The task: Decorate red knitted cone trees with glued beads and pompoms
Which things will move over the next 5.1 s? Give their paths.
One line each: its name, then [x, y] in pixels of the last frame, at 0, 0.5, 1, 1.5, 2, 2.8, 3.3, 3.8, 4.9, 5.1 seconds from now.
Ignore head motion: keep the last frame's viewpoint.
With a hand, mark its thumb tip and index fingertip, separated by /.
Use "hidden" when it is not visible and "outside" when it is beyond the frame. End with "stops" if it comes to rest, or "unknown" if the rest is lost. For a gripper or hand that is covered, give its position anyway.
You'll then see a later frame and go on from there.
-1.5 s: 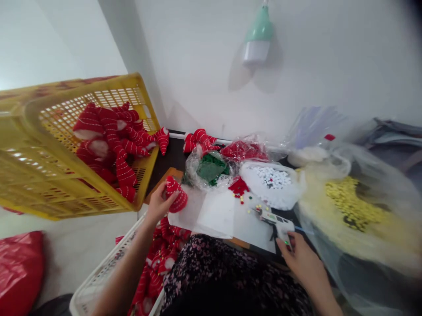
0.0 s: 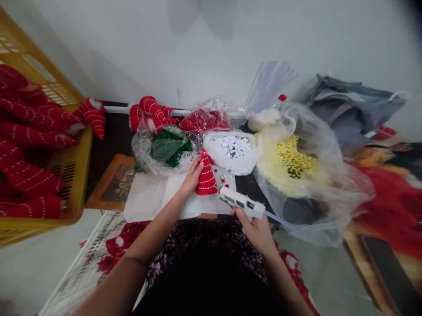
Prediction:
white hot glue gun: [243, 203] [239, 203] [240, 204] [238, 199] [238, 199] [240, 192] [239, 194] [240, 196] [233, 207] [241, 202]
right hand: [236, 208]/[232, 215] [231, 209]/[233, 219] [233, 210]/[233, 214] [230, 204]/[229, 205] [231, 204]/[231, 204] [235, 196]/[230, 208] [234, 196]/[231, 211] [234, 200]/[233, 209] [228, 211]/[228, 212] [233, 208]/[233, 209]

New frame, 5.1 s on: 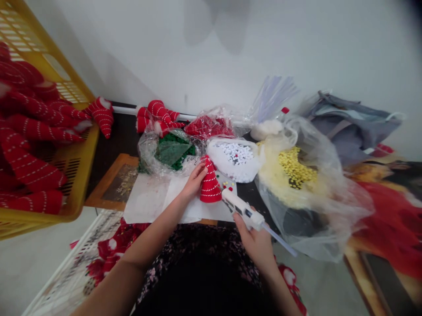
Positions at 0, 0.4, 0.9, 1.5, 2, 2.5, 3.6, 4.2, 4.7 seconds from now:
red knitted cone tree: [210, 182] [211, 185] [211, 185] [209, 184] [208, 184] [210, 187] [211, 189] [209, 187] [203, 169]
white hot glue gun: [243, 209] [238, 202] [238, 202] [250, 194] [246, 194] [247, 192] [250, 189] [248, 190] [243, 200]
left hand: [208, 168]/[207, 165] [211, 172]/[212, 167] [210, 171]/[210, 166] [208, 170]/[207, 164] [207, 170]/[208, 164] [210, 172]/[211, 167] [212, 175]/[215, 170] [211, 173]/[211, 168] [203, 153]/[201, 151]
right hand: [236, 214]/[235, 215] [230, 208]/[228, 208] [231, 210]/[230, 209] [237, 203]/[234, 213] [234, 203]/[233, 211] [232, 201]/[231, 209] [232, 197]/[232, 197] [237, 197]/[237, 200] [239, 206]/[250, 218]

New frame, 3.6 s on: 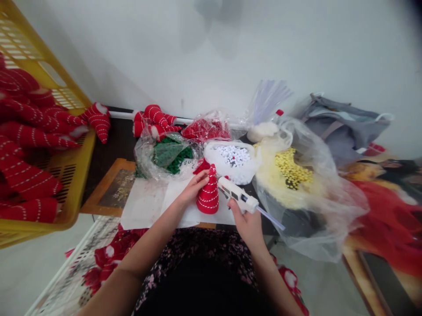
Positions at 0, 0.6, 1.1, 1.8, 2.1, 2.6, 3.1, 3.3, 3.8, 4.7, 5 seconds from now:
red knitted cone tree: [208, 192] [207, 190] [200, 173] [205, 170] [206, 172] stops
white hot glue gun: [239, 195] [239, 195] [239, 203] [227, 195] stops
small yellow pompom: hidden hidden hidden hidden [222, 173] [213, 164] [208, 162] [206, 161] [206, 161] hidden hidden
left hand: [210, 178]/[212, 173] [208, 176]/[209, 171] [200, 157]/[198, 155] [204, 157]/[204, 155] [206, 159]/[206, 156] [209, 161]/[209, 158] [206, 159]/[207, 157] [205, 158]/[208, 156] [204, 159]/[207, 156] [210, 161]/[209, 159] [210, 161]/[210, 159]
right hand: [230, 200]/[229, 199] [234, 200]/[235, 202] [237, 208]/[248, 220] [223, 188]/[218, 190] [223, 175]/[221, 176] [216, 167]/[210, 166] [223, 163]/[223, 164] [219, 169]/[221, 169] [216, 169]/[216, 165] [206, 180]/[204, 183] [204, 180]/[203, 184]

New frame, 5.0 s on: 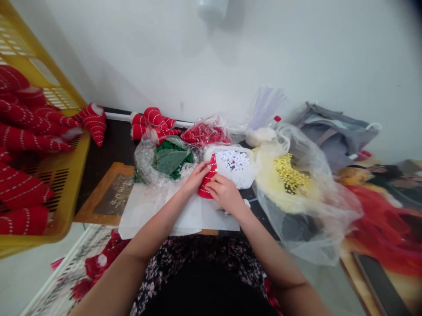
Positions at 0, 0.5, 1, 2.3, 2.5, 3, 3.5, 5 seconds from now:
red knitted cone tree: [208, 180] [209, 178] [208, 178] [191, 183] [189, 196] stops
small yellow pompom: hidden hidden hidden [195, 171] [192, 183] [194, 185] hidden [192, 183]
small yellow pompom: [205, 185] [202, 184] [201, 183] [182, 189] [180, 203] [184, 204] [186, 205] [182, 204]
small yellow pompom: hidden [218, 178] [217, 179] [200, 184] hidden hidden hidden [199, 194]
left hand: [213, 166]/[212, 164] [209, 165]/[209, 162] [208, 165]/[208, 161] [190, 168]/[192, 164] [187, 181]/[187, 176] [190, 182]/[189, 178] [191, 183]/[192, 179] [187, 181]/[187, 177]
right hand: [207, 185]/[206, 190] [223, 178]/[219, 179] [219, 180]/[214, 180] [212, 182]/[207, 184] [213, 182]/[208, 183] [204, 188]/[200, 185] [196, 194]/[187, 195] [218, 191]/[213, 191]

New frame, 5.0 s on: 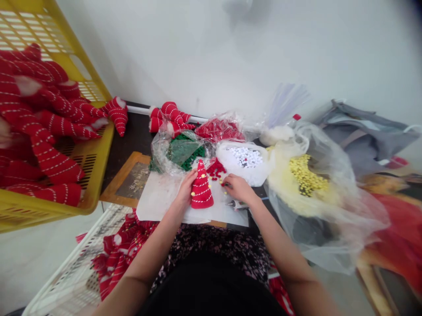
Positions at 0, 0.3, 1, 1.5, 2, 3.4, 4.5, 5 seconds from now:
red knitted cone tree: [201, 188] [201, 188] [198, 191] [198, 198] stops
small yellow pompom: [204, 176] [204, 176] [199, 179] [198, 184] [201, 185] stops
small yellow pompom: [193, 194] [193, 195] [188, 198] [188, 204] stops
small yellow pompom: [210, 186] [210, 187] [207, 190] [206, 196] hidden hidden hidden hidden
small green pompom: [222, 184] [220, 180] [202, 186] [201, 191] [203, 192] [202, 192] hidden hidden
left hand: [199, 173]/[199, 170] [199, 173]/[198, 170] [196, 176]/[197, 173] [195, 182]/[195, 179] [198, 182]/[199, 179] [197, 183]/[198, 180] stops
right hand: [228, 186]/[222, 186] [219, 182]/[216, 179] [209, 162]/[205, 161] [197, 160]/[191, 162] [204, 176]/[201, 177] [204, 158]/[199, 158] [200, 203]/[201, 204] [201, 203]/[198, 206]

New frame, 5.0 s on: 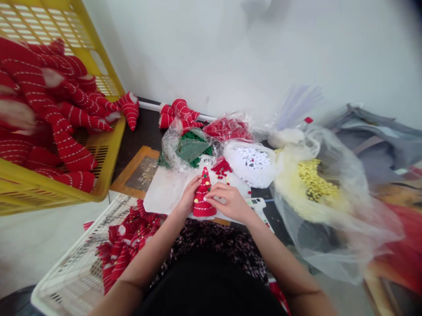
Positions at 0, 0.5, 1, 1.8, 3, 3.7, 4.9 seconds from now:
right hand: [208, 198]/[204, 201] [212, 192]/[203, 195] [205, 194]/[200, 196] [207, 179]/[203, 179] [216, 175]/[214, 175] [237, 169]/[237, 174] [255, 216]/[261, 215]

